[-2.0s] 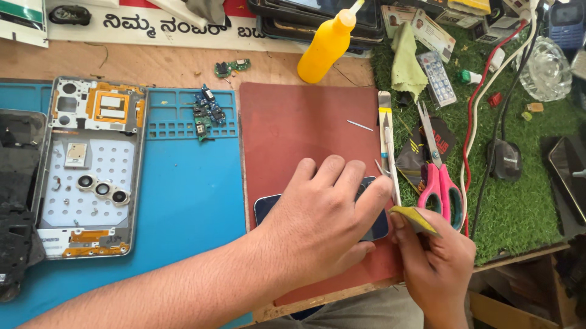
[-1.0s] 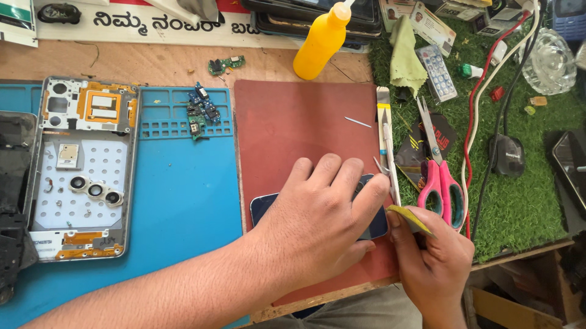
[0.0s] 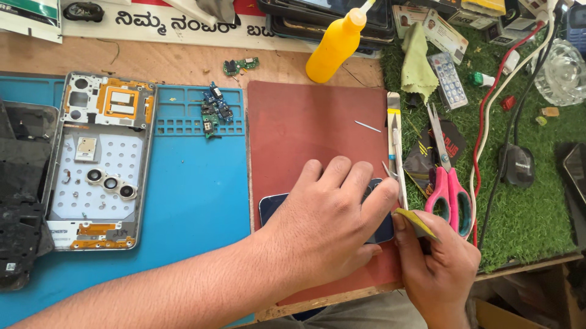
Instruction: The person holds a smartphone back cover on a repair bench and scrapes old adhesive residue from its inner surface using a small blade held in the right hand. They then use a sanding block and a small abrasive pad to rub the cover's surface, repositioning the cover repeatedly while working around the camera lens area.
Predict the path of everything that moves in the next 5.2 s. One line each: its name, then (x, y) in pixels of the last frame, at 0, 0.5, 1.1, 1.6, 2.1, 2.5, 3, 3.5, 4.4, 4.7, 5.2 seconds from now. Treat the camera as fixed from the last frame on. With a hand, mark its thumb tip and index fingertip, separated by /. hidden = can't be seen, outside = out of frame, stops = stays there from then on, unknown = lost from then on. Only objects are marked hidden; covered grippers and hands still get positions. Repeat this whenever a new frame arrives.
thin shiny square pry card: (416, 222) (414, 224) (423, 221) (423, 223) (422, 223) (427, 222) (446, 227) (421, 222) (416, 223) (414, 221) (414, 217)
left hand: (368, 253)/(385, 188) (369, 251)/(384, 190) (368, 252)/(384, 189) (368, 252)/(383, 189) (368, 251)/(383, 190) (368, 251)/(384, 190) (354, 271)/(395, 214) (363, 283)/(356, 269) (376, 315)/(365, 307) stops
right hand: (400, 221)/(406, 212) (399, 223)/(406, 212) (403, 221)/(406, 209) (401, 221)/(406, 211) (400, 222)/(406, 211) (405, 222)/(406, 212) (419, 223)/(415, 224) (407, 225)/(408, 212) (405, 217)/(406, 207) stops

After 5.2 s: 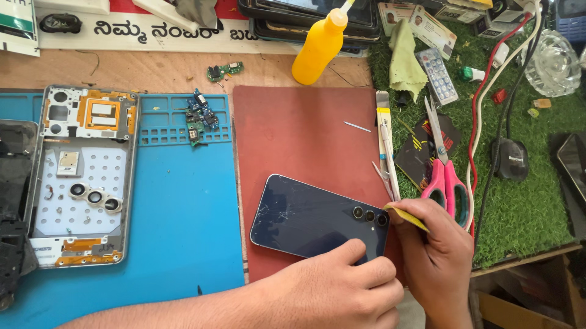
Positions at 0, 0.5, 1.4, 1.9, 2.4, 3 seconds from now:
dark blue smartphone: (319, 223) (319, 223) (319, 222) (319, 223) (321, 231) (321, 201)
thin shiny square pry card: (407, 217) (408, 216) (406, 218) (408, 214) (426, 200) (437, 191)
left hand: (372, 319)/(360, 312) (368, 317)/(356, 311) (367, 320)/(354, 313) (366, 319)/(355, 312) (328, 283)/(342, 204) (342, 247)/(347, 171)
right hand: (396, 213)/(398, 204) (397, 211)/(397, 204) (397, 215)/(397, 207) (397, 214)/(397, 209) (402, 221)/(436, 197) (422, 208)/(467, 180)

